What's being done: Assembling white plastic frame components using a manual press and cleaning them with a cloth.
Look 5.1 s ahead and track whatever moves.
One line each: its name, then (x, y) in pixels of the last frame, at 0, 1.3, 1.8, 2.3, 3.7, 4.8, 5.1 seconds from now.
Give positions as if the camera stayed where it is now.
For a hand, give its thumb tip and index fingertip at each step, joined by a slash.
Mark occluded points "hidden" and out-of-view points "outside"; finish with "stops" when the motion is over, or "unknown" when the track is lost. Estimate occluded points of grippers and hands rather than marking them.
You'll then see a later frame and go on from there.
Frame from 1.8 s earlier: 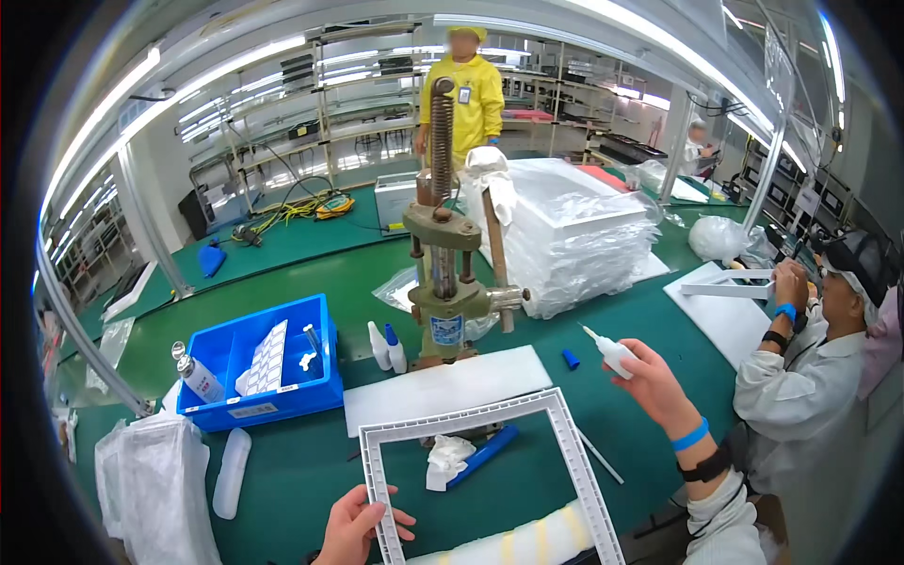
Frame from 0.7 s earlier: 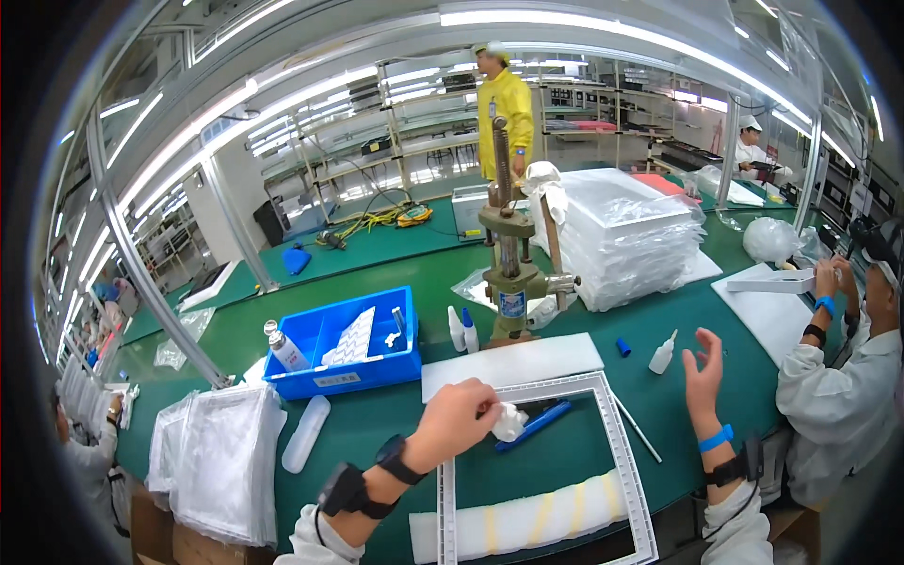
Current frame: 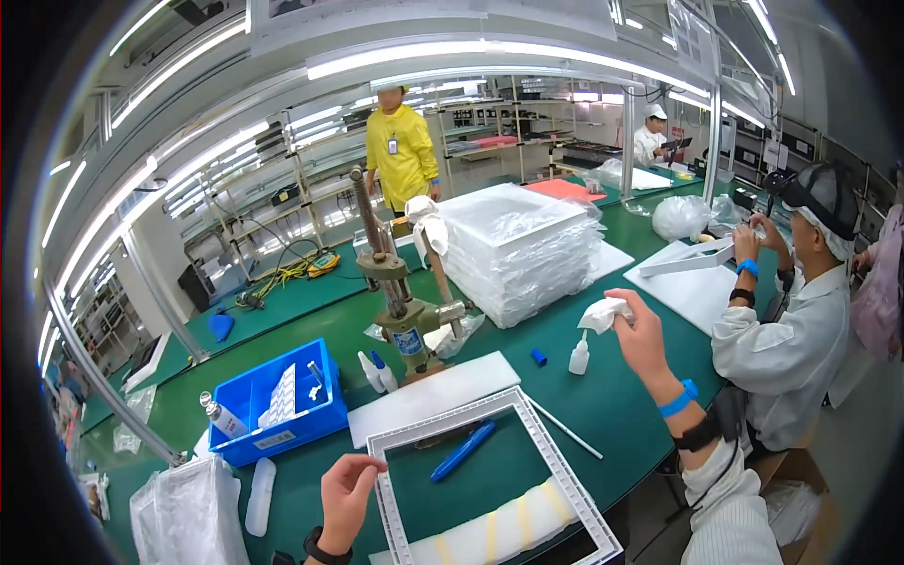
crumpled white cloth: (603, 314) (582, 341) (591, 313) (574, 305) (558, 327) stops
left hand: (377, 472)/(381, 464) (366, 482)/(373, 480) (389, 474)/(394, 469) (384, 476)/(390, 472) (354, 487)/(365, 488) (357, 482)/(373, 486) (360, 481)/(375, 484)
right hand: (615, 317)/(607, 297) (585, 340)/(584, 332) (591, 314)/(590, 301) (575, 307)/(573, 294) (566, 321)/(570, 300) (601, 315)/(586, 327) (594, 317)/(579, 328)

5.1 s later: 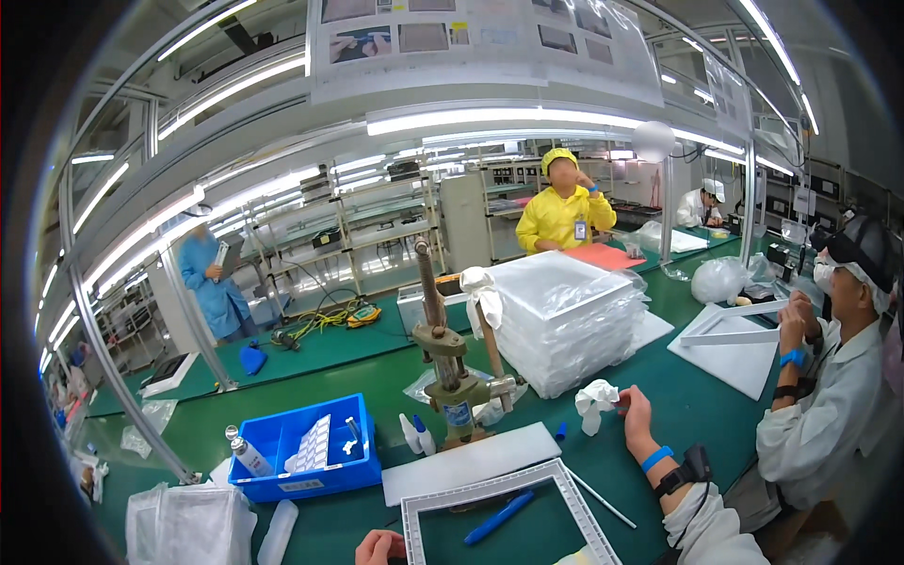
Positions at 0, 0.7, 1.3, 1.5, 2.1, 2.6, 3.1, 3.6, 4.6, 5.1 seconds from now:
white plastic frame: (501, 534) (501, 534) (514, 548) (512, 547) (500, 558) (579, 560) (666, 495) (674, 448) (627, 476) (627, 476)
small white glue bottle: (590, 420) (590, 420) (557, 416) stops
crumpled white cloth: (597, 397) (597, 397) (566, 394) stops
left hand: (386, 536)/(401, 540) (388, 537)/(401, 541) (396, 542)/(400, 527) (407, 548)/(403, 525) (410, 545)/(429, 546) (459, 560)/outside (613, 473)/(611, 481) (518, 533)/(531, 529) (398, 555)/(403, 547) outside
right hand: (633, 387)/(618, 397) (598, 438)/(593, 418) (561, 431)/(569, 417) (564, 438)/(569, 414) (677, 496)/(666, 494) outside (739, 521)/(720, 526) (745, 460)/(734, 467) (530, 528)/(505, 522) (539, 508)/(519, 497)

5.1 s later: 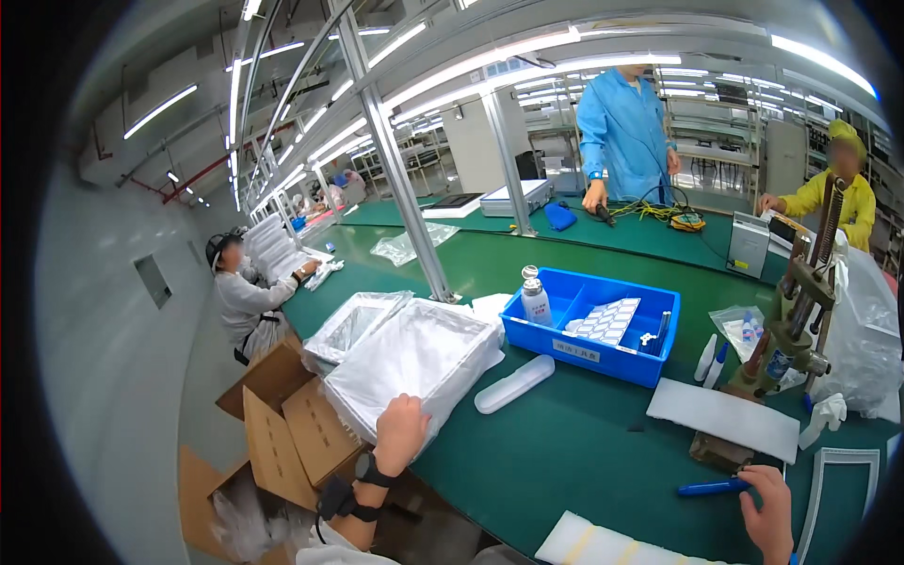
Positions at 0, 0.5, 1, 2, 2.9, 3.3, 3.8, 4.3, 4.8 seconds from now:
white plastic frame: (414, 363) (414, 363) (408, 366) (457, 394) (709, 392) (724, 376) (740, 357) (782, 477) (700, 519)
clear plastic bag: (414, 363) (414, 363) (408, 366) (458, 393) (478, 421) (537, 486) (247, 522) hidden hidden
left hand: (429, 418)/(419, 409) (414, 404)/(407, 398) (357, 404)/(352, 401) (324, 433)/(344, 409) (370, 450)/(361, 430) (459, 542)/(476, 519) (284, 538)/(275, 533) (255, 499)/(248, 482) (603, 472)/(616, 481)
right hand: (744, 501)/(744, 479) (759, 485)/(757, 468) (761, 482)/(759, 468) (734, 481)/(728, 444) (857, 488)/(850, 454) unknown

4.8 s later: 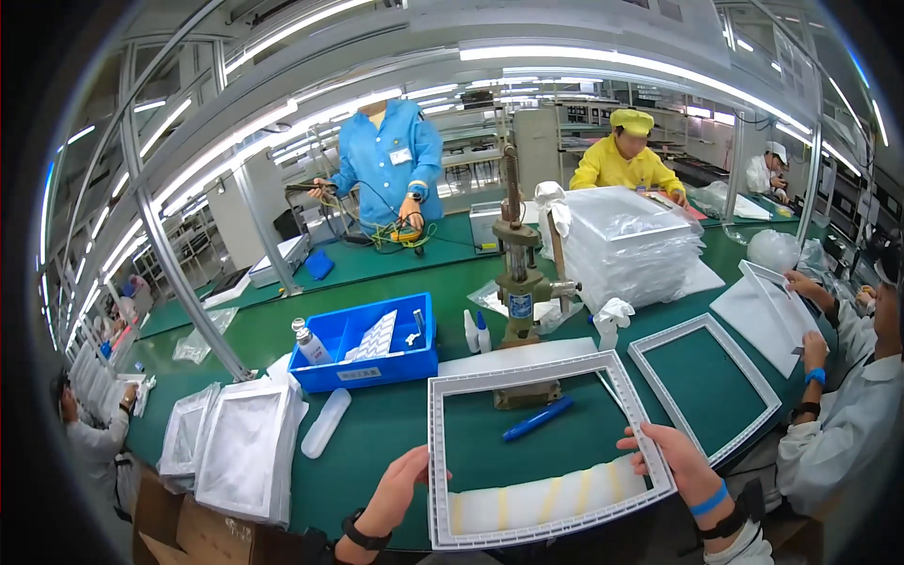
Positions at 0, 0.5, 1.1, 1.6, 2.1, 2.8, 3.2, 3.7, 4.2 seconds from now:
white plastic frame: (544, 449) (540, 434) (528, 435) (526, 427) stops
thin silver rod: (610, 391) (610, 391) (610, 391) (637, 418) (520, 432) (348, 407) (368, 416) (367, 417) (373, 425)
blue pen-shaped tool: (538, 418) (538, 418) (538, 418) (538, 418) (538, 418) (532, 432) (532, 438) (528, 437) (547, 441)
left hand: (426, 455)/(445, 458) (433, 441)/(445, 434) (419, 441)/(423, 425) (387, 426)/(387, 405) (470, 404)/(503, 377) (439, 412)/(457, 398) (466, 434)/(480, 428) (468, 442)/(481, 438) (452, 431)/(468, 446)
right hand: (647, 424)/(629, 432) (634, 412)/(618, 414) (642, 409)/(647, 395) (648, 433)/(651, 429) (552, 471)/(545, 469) (534, 440)/(525, 425) (524, 444)/(522, 426) (520, 448)/(515, 431) (541, 452)/(535, 429)

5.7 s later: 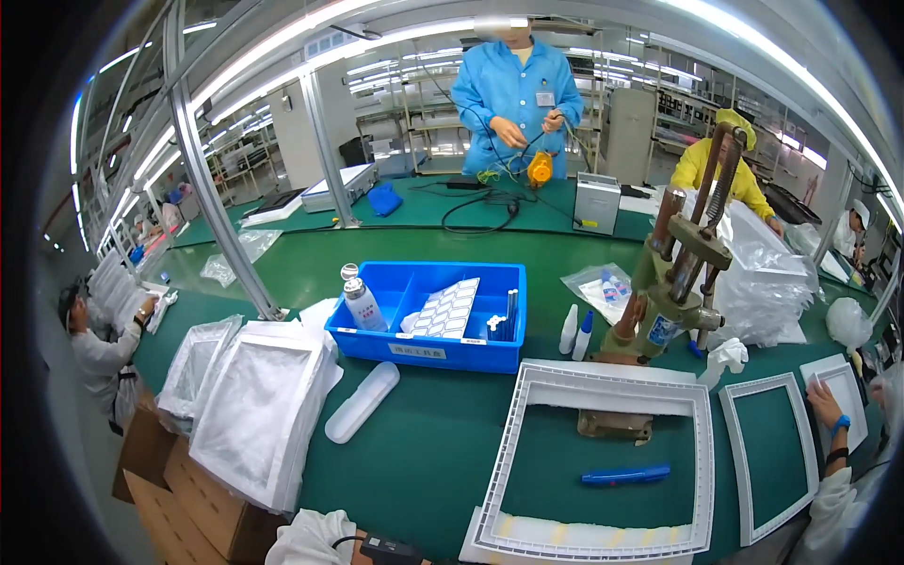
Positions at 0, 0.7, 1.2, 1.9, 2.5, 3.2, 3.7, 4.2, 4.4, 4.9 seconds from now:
right hand: (698, 535)/(689, 533) outside outside outside outside outside outside stops

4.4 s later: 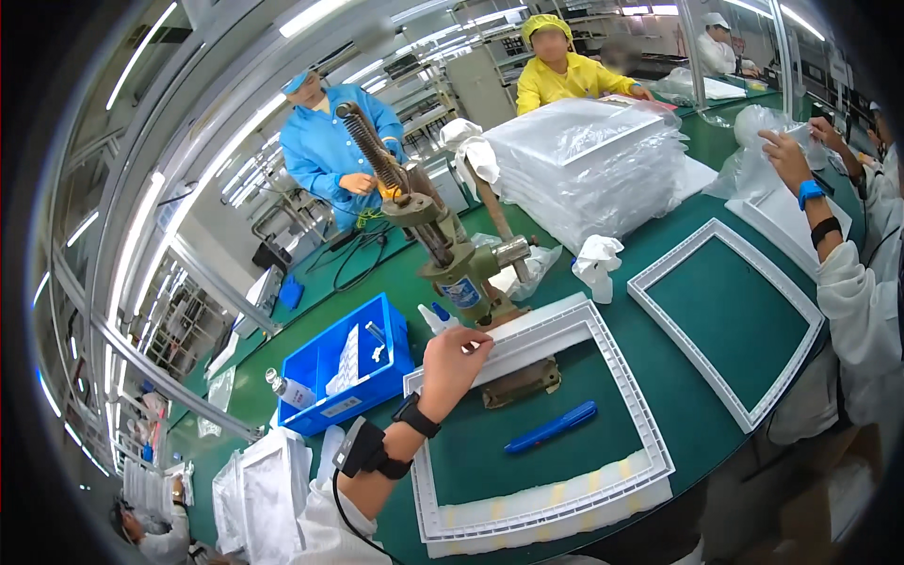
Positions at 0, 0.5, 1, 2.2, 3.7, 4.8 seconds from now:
left hand: (488, 345)/(484, 339) (490, 357)/(493, 346) (490, 400)/(490, 379) outside (603, 390)/(611, 382) (594, 407)/(612, 394)

